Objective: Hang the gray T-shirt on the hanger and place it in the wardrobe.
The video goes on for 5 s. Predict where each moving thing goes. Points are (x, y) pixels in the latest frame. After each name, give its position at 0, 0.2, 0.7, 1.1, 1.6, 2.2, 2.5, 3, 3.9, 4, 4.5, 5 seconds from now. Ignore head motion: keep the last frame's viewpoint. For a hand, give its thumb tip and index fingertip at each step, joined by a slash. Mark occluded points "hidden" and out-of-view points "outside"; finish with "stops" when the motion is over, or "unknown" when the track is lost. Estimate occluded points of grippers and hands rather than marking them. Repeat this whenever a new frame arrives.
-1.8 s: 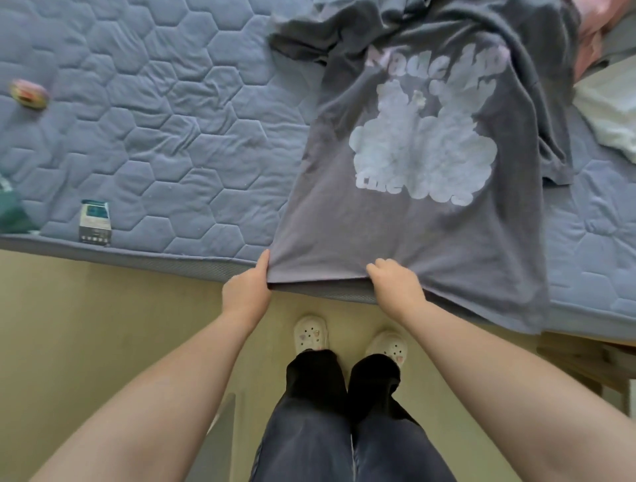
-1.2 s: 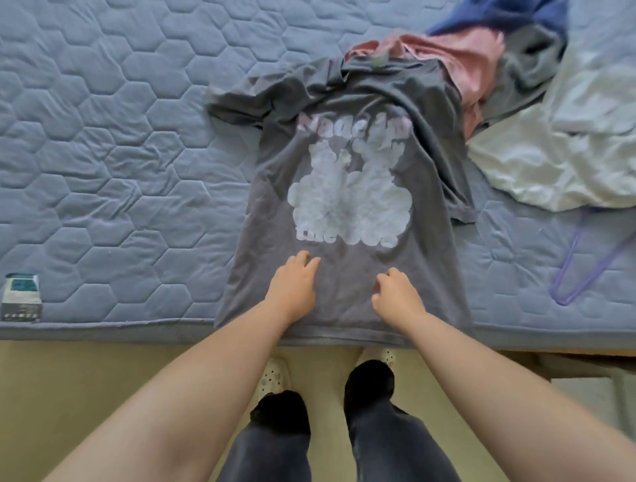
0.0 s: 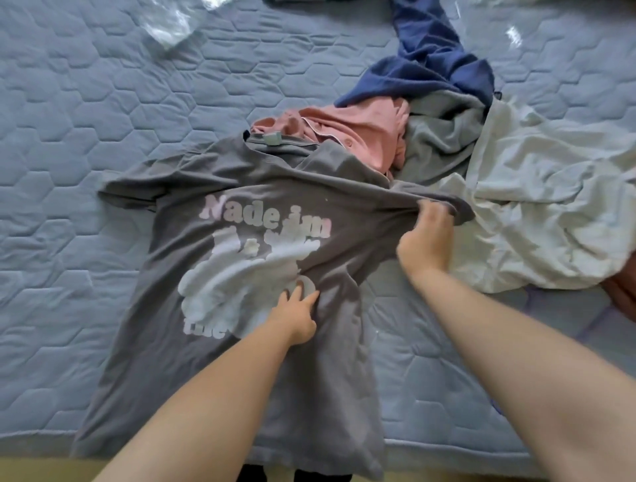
gray printed T-shirt: (263, 288) (264, 287) (263, 285) (258, 268) (253, 267) (247, 294) (225, 310) hidden hidden hidden (506, 282) (445, 267)
left hand: (311, 318)/(316, 287) (298, 319)/(308, 288) (230, 250)/(223, 229) (238, 215)/(246, 192) (241, 196)/(241, 166) (238, 195)/(238, 191) (208, 123)/(205, 135) unknown
right hand: (418, 229)/(421, 208) (356, 297)/(353, 297) (310, 261)/(315, 230) (295, 171)/(300, 148) (312, 179)/(303, 170) (322, 197)/(326, 194) (360, 150)/(361, 152) unknown

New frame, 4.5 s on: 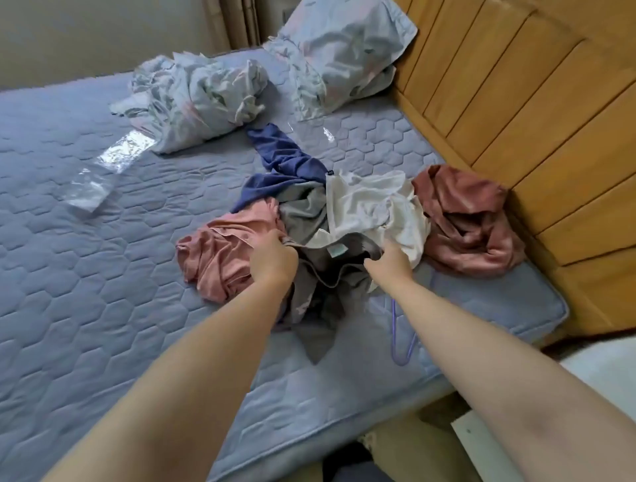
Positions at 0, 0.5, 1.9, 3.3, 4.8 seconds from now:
gray printed T-shirt: (320, 290) (322, 290) (331, 293) (441, 395) (551, 430)
purple hanger: (402, 323) (412, 304) (432, 282) outside outside
left hand: (281, 251)/(287, 245) (370, 299)/(373, 298) (372, 286)/(380, 290) (581, 118)/(612, 136) outside
right hand: (367, 260)/(370, 257) (416, 331)/(420, 332) (433, 306)/(436, 301) outside unknown

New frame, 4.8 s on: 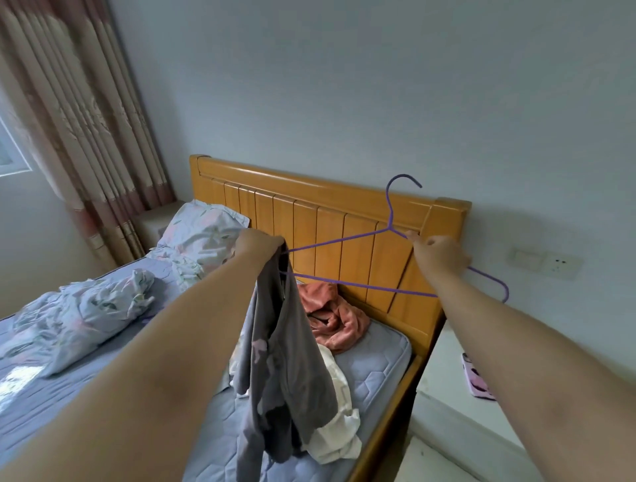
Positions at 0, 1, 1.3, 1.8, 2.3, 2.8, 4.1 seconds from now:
gray printed T-shirt: (283, 368) (302, 368) (279, 377) (285, 374) (285, 371) (315, 363) (308, 360)
purple hanger: (388, 256) (357, 265) (352, 277) (353, 278) (350, 275) (373, 267) (377, 271)
left hand: (278, 242)/(273, 249) (331, 248)/(326, 249) (324, 259)/(317, 261) (293, 263)/(290, 277) (308, 252)/(311, 266) (259, 297)/(255, 284) (229, 257)/(235, 260)
right hand: (413, 227)/(423, 255) (351, 257)/(350, 254) (332, 270)/(334, 274) (333, 264)/(339, 273) (311, 259)/(324, 266) (341, 240)/(349, 250) (346, 248)/(354, 259)

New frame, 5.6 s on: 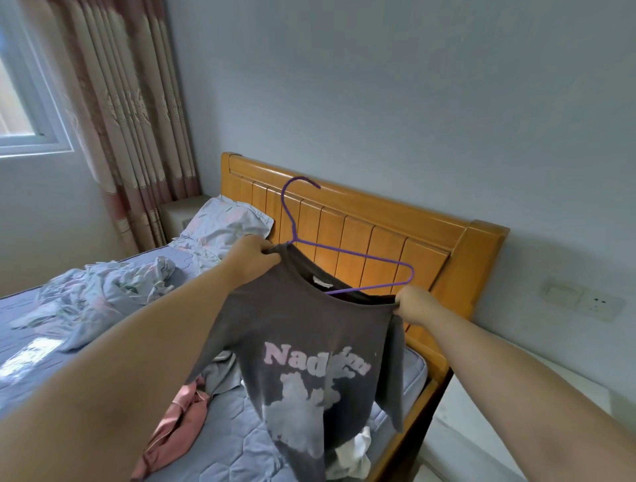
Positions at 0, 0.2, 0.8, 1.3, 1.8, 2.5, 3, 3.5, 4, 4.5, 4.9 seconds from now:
gray printed T-shirt: (308, 378) (307, 379) (322, 377) (351, 362) (354, 364) (329, 363) (326, 343) (325, 371) (346, 359) (345, 356) (336, 327)
purple hanger: (303, 258) (287, 272) (337, 272) (351, 238) (376, 239) (338, 225) (307, 220) (340, 235) (362, 227) (351, 227) (325, 183)
left hand: (277, 257)/(271, 268) (263, 272)/(257, 281) (308, 270)/(296, 279) (265, 259)/(263, 261) (334, 239)/(328, 252) (295, 223)/(291, 237) (271, 222)/(258, 244) (303, 226)/(287, 245) (264, 235)/(267, 235) (312, 239)/(304, 253) (328, 202)/(323, 213)
right hand: (398, 311)/(399, 316) (398, 306)/(398, 315) (353, 256)/(354, 246) (393, 236)/(391, 236) (406, 235)/(392, 236) (433, 247)/(430, 220) (439, 264)/(434, 262) (383, 223)/(382, 247) (405, 213)/(403, 237) (396, 232)/(396, 230) (318, 281)/(342, 319)

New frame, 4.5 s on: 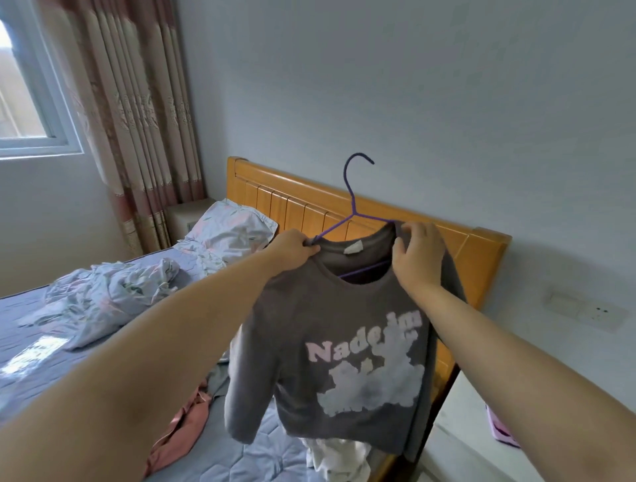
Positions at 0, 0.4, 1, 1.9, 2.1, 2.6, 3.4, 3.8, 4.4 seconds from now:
gray printed T-shirt: (348, 358) (338, 329) (338, 334) (349, 350) (351, 353) (378, 359) outside hidden hidden
purple hanger: (356, 232) (331, 188) (292, 206) (322, 232) (335, 236) (408, 248) outside hidden hidden
left hand: (317, 243)/(309, 256) (333, 207)/(328, 217) (351, 221)/(336, 229) (332, 223)/(323, 240) (304, 241)/(288, 219) (349, 243)/(350, 249) (569, 391)/(572, 396) unknown
right hand: (400, 237)/(400, 235) (322, 283)/(345, 321) (395, 262)/(406, 273) (413, 263)/(403, 273) (434, 262)/(422, 267) (454, 256)/(449, 267) outside unknown

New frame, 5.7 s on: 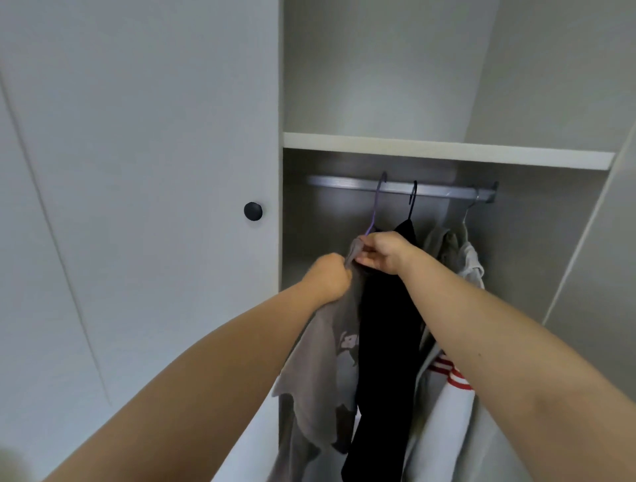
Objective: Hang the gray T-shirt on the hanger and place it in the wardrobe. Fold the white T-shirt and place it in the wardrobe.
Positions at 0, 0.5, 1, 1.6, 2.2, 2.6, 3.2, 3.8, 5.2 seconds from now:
gray printed T-shirt: (318, 378) (339, 344) (348, 340) (349, 368) (316, 390) hidden hidden hidden hidden
purple hanger: (371, 231) (365, 216) (363, 216) (360, 229) (360, 229) hidden hidden hidden hidden
left hand: (346, 269)/(341, 276) (352, 249)/(345, 251) (357, 262)/(355, 263) (355, 287)/(348, 284) (123, 422)/(133, 384) outside unknown
right hand: (360, 240)/(358, 240) (388, 247)/(412, 234) (416, 268)/(428, 258) (398, 289)/(412, 266) (188, 399)/(173, 369) outside unknown

